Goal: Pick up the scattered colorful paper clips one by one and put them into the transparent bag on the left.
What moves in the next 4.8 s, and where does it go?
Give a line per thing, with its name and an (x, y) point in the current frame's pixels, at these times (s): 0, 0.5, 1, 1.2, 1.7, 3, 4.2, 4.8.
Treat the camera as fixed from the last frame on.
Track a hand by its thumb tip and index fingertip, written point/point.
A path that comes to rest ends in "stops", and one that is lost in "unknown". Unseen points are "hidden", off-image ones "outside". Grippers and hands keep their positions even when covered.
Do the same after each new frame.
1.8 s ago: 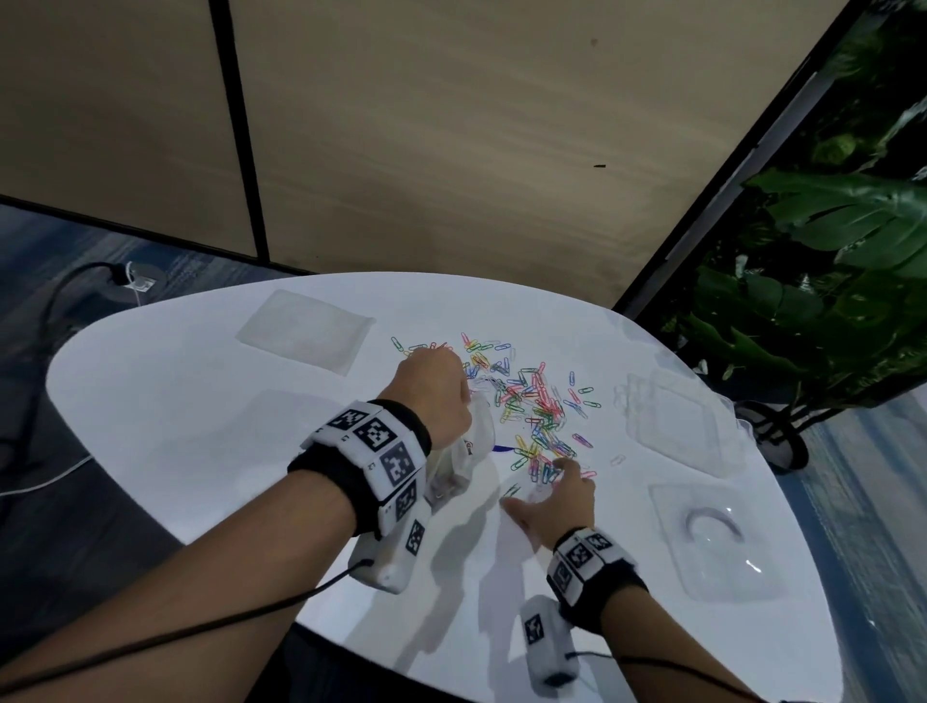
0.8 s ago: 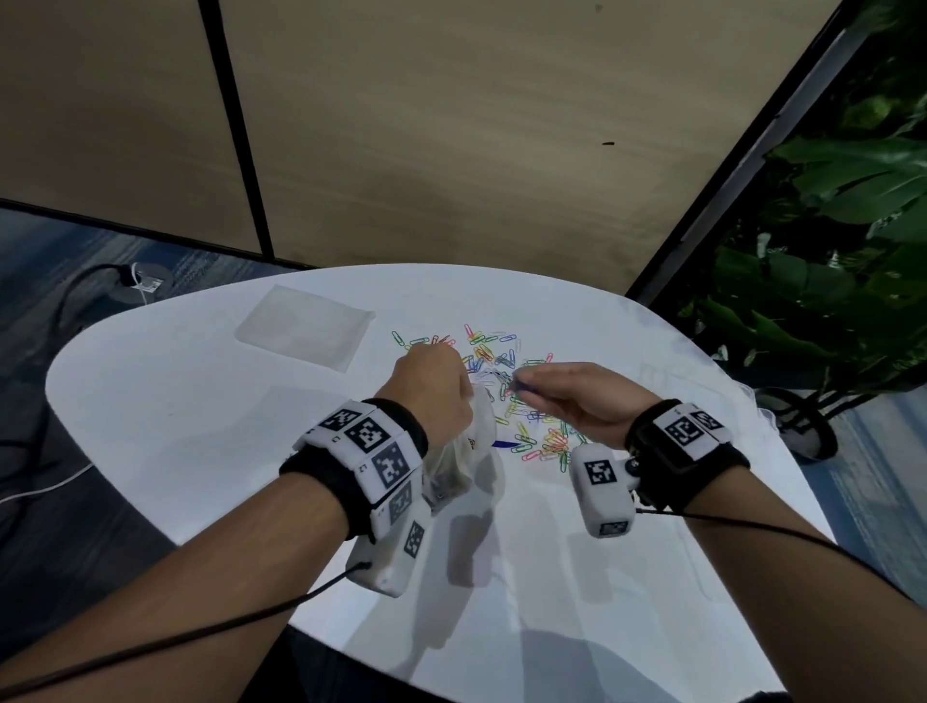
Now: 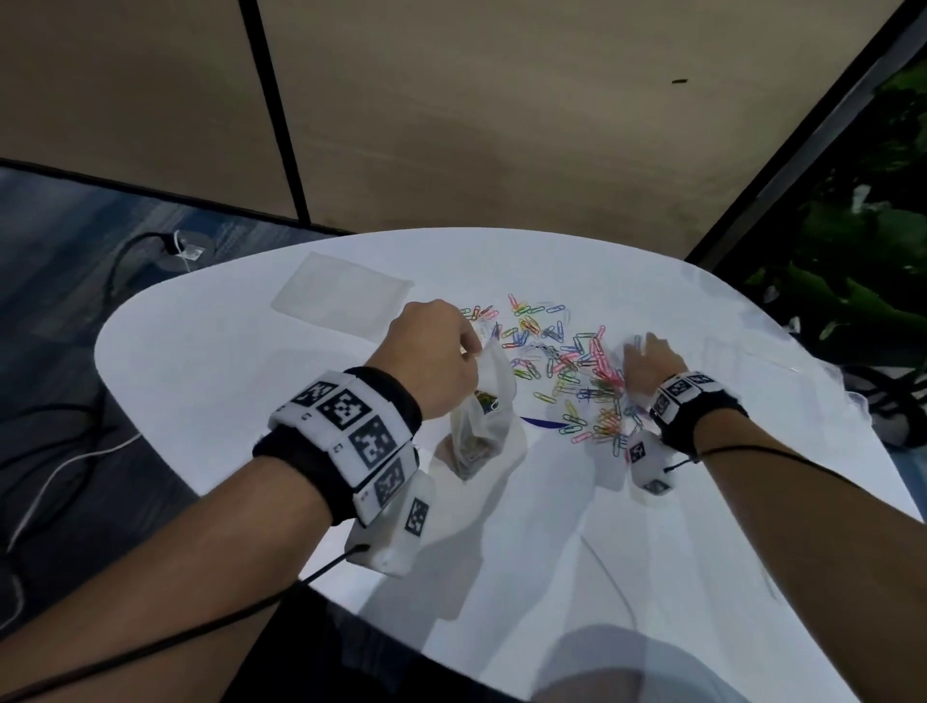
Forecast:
small transparent plastic bag: (481, 410) (485, 411) (487, 415) (486, 430) (488, 436) (486, 427) (478, 443) (482, 427)
bunch of colorful paper clips: (604, 368) (585, 371) (548, 364) (512, 386) hidden hidden hidden hidden
left hand: (467, 349)/(479, 351) (466, 354)/(486, 357) (471, 363)/(491, 386) (476, 369)/(495, 388) (487, 365)/(508, 380) (474, 366)/(494, 369) (479, 373)/(504, 390) (471, 362)/(490, 364)
right hand: (621, 347)/(642, 343) (603, 370)/(591, 374) (560, 366)/(549, 363) (529, 388)/(517, 383) (518, 389)/(497, 385) (621, 369)/(620, 366) (510, 406)/(488, 418) (633, 471)/(648, 405)

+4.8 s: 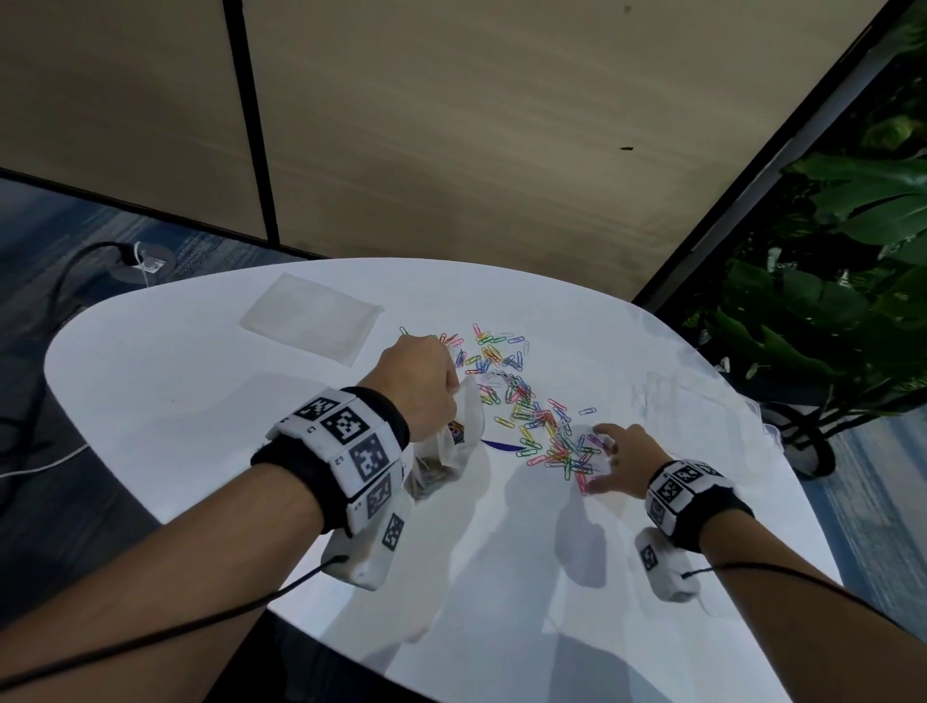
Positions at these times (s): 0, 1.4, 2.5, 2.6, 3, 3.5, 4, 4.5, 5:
small transparent plastic bag: (446, 445) (444, 460) (449, 445) (447, 445) (448, 444) (448, 445) (439, 455) (447, 442) (427, 437)
bunch of colorful paper clips: hidden hidden (556, 435) (558, 434) (540, 414) (481, 388) hidden hidden hidden
left hand: (439, 384)/(456, 386) (450, 395)/(468, 409) (438, 388)/(456, 392) (436, 390)/(453, 392) (437, 389)/(452, 394) (436, 388)/(457, 399) (445, 385)/(462, 394) (436, 381)/(455, 387) (396, 381)/(416, 383)
right hand: (583, 493)/(597, 432) (467, 424)/(454, 421) (577, 481)/(588, 447) (557, 461)/(567, 425) (541, 415)/(541, 417) (490, 384)/(483, 388) (469, 412)/(454, 409) (487, 390)/(484, 400) (507, 408)/(517, 380)

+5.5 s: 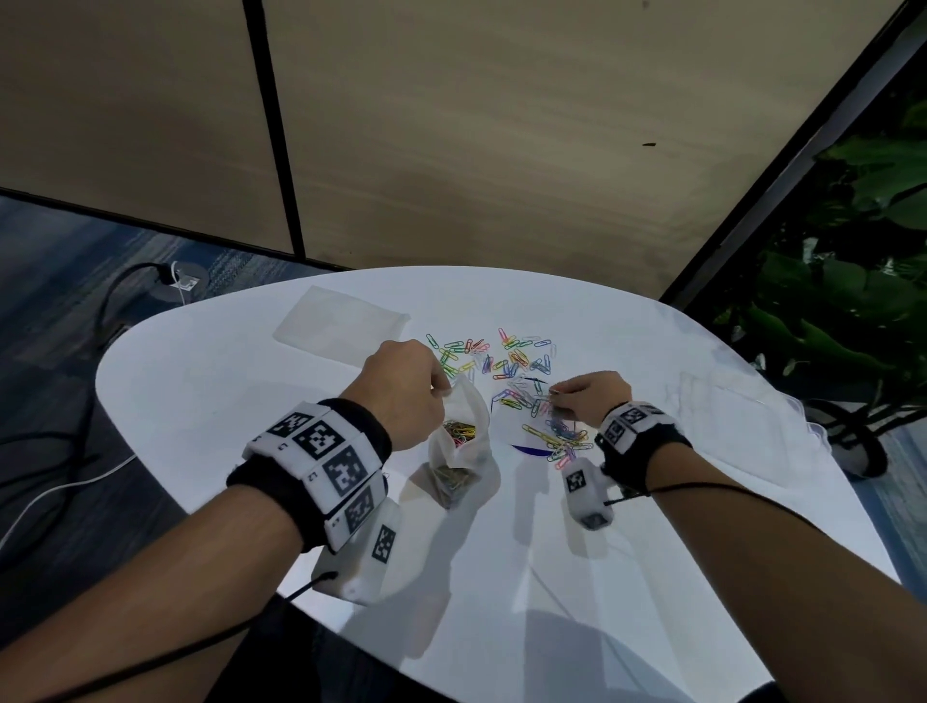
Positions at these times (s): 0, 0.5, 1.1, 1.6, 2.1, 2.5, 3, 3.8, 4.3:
small transparent plastic bag: (459, 445) (460, 456) (455, 446) (454, 445) (456, 446) (459, 449) (439, 458) (330, 415) (346, 415)
bunch of colorful paper clips: (549, 397) (468, 398) hidden hidden hidden hidden hidden hidden hidden
bunch of colorful paper clips: hidden hidden (553, 428) (528, 405) (549, 384) (479, 377) hidden hidden hidden
bunch of colorful paper clips: hidden hidden hidden hidden hidden hidden hidden (428, 346) (475, 391)
left hand: (428, 390)/(446, 392) (440, 394)/(454, 395) (422, 393)/(444, 394) (422, 392)/(442, 393) (424, 390)/(442, 392) (431, 389)/(449, 392) (415, 381)/(435, 386) (305, 359)/(329, 364) (329, 362)/(357, 366)
right hand: (548, 400)/(547, 396) (466, 400)/(461, 392) (564, 456)/(570, 404) (540, 414)/(523, 401) (552, 381)/(552, 383) (488, 367)/(481, 370) (447, 406)/(436, 397) (425, 370)/(429, 347) (494, 390)/(484, 392)

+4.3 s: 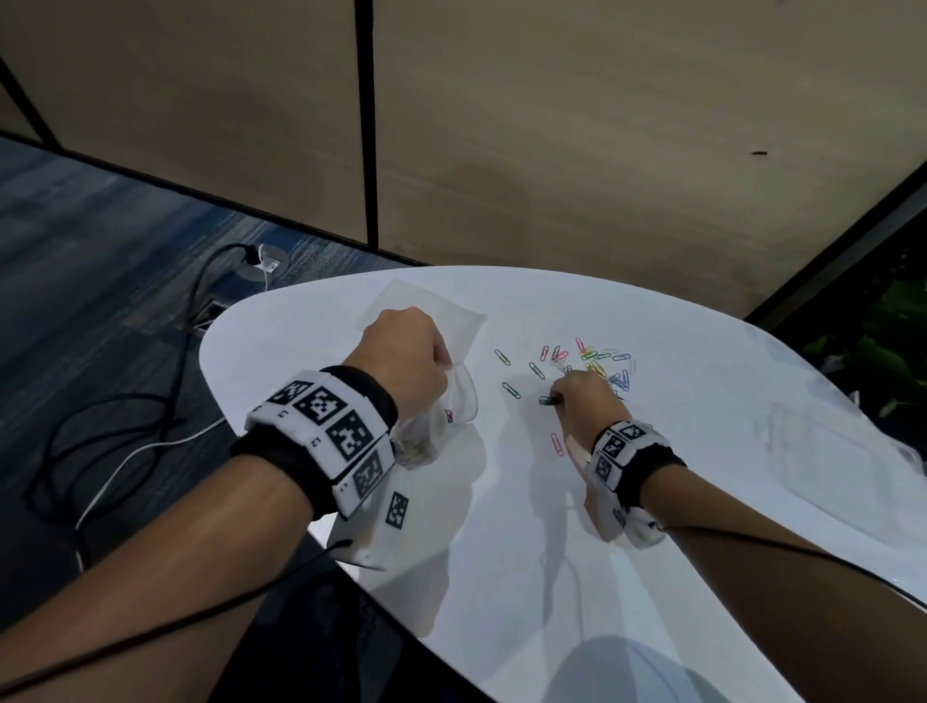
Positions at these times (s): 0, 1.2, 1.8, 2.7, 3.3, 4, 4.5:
small transparent plastic bag: (436, 415) (450, 409) (456, 412) (518, 426) (509, 418) stops
bunch of colorful paper clips: hidden hidden (560, 424) (530, 380) hidden hidden hidden
bunch of colorful paper clips: hidden hidden hidden hidden (589, 369) (562, 383) (571, 359)
left hand: (425, 360)/(450, 366) (429, 354)/(450, 353) (439, 368)/(461, 356) (520, 362)/(531, 369) (497, 362)/(517, 363) stops
right hand: (570, 401)/(558, 402) (496, 366)/(491, 347) (568, 426)/(568, 427) (537, 393)/(523, 380) (611, 358)/(613, 350) (576, 394)/(572, 398) (592, 347)/(581, 351)

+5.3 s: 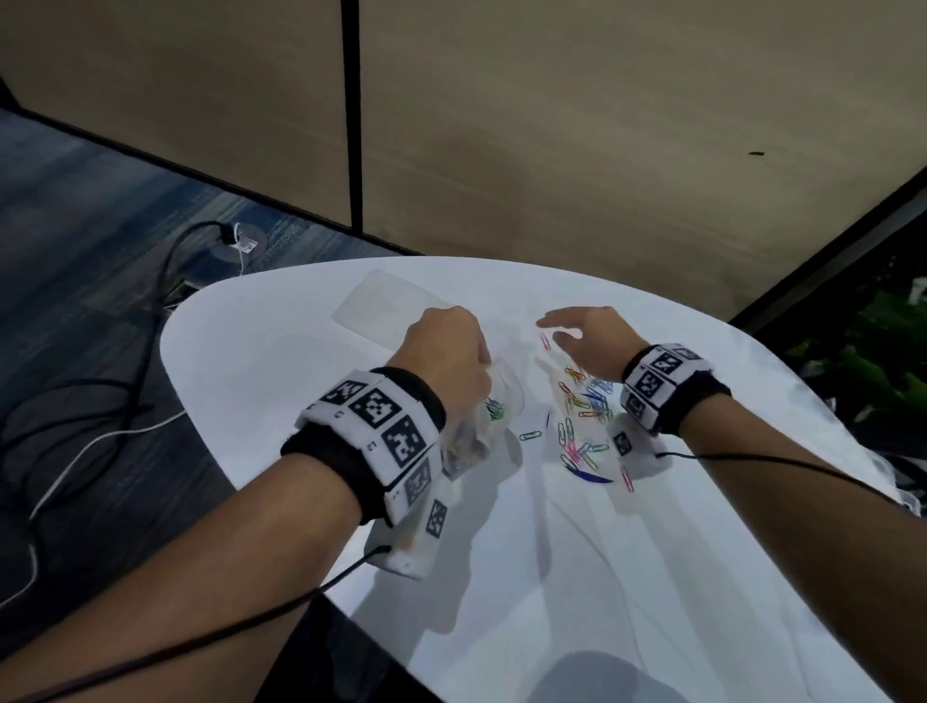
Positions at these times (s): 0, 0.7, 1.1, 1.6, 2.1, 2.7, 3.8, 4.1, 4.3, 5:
small transparent plastic bag: (481, 419) (483, 423) (491, 420) (491, 441) (488, 421) (488, 423) (492, 447) (495, 448) (486, 444) (483, 428)
bunch of colorful paper clips: (582, 394) (566, 409) (590, 403) hidden hidden hidden hidden hidden hidden hidden
bunch of colorful paper clips: hidden hidden (582, 443) (582, 443) (582, 443) (572, 444) (523, 420) hidden hidden hidden
left hand: (468, 365)/(487, 360) (468, 366)/(486, 368) (475, 368)/(495, 365) (500, 373)/(514, 378) (469, 364)/(486, 368) (475, 368)/(492, 369) (504, 376)/(515, 382) (499, 379)/(515, 384) (495, 374)/(508, 376) (469, 371)/(481, 373)
right hand: (560, 331)/(541, 324) (581, 408)/(575, 415) (591, 396)/(588, 395) (518, 398)/(502, 398) (582, 363)/(559, 362) (581, 458)/(569, 440) (514, 415)/(505, 410) (526, 412)/(504, 431) (525, 405)/(507, 397) (518, 440)/(524, 409)

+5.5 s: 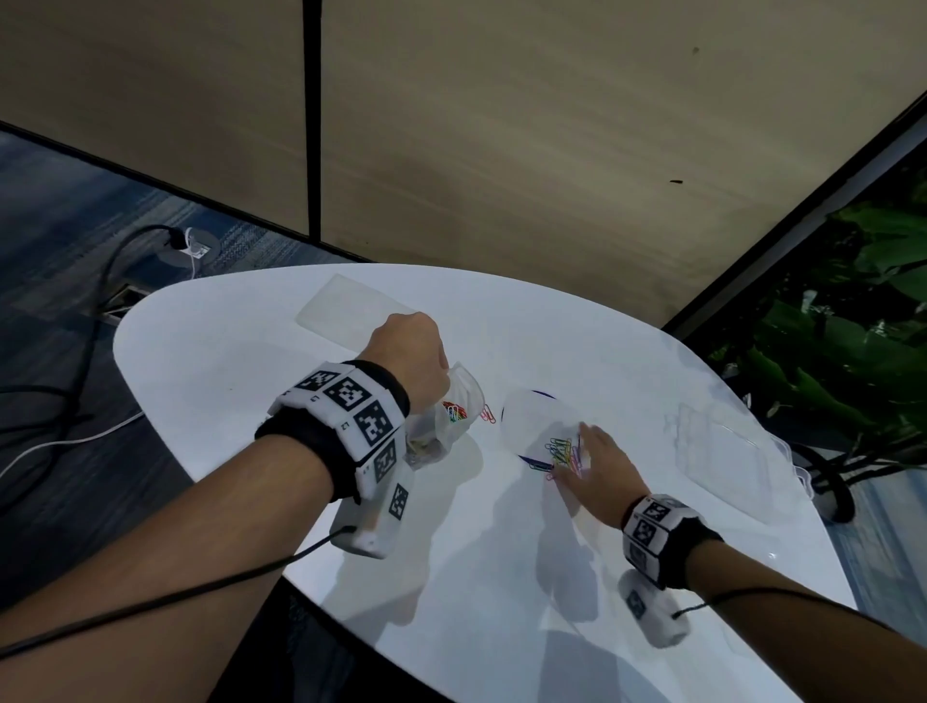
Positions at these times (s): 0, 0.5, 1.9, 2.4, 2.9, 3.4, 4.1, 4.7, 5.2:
small transparent plastic bag: (445, 416) (446, 416) (440, 414) (445, 417) (447, 418) (450, 420) (450, 431) (462, 429) (459, 432)
bunch of colorful paper clips: (565, 452) hidden (532, 451) (536, 450) (538, 471) (540, 492) (472, 409) hidden hidden
left hand: (431, 374)/(442, 371) (434, 369)/(446, 373) (421, 366)/(436, 368) (428, 374)/(438, 371) (432, 376)/(442, 374) (436, 383)/(446, 382) (451, 377)/(463, 380) (448, 392)/(455, 383) (450, 382)/(467, 391)
right hand: (557, 463)/(573, 435) (546, 478)/(527, 468) (515, 363)/(493, 360) (540, 493)/(526, 471) (562, 515)/(534, 483) (548, 479)/(540, 474) (470, 408)/(473, 397) (552, 498)/(560, 512) (527, 447)/(524, 438)

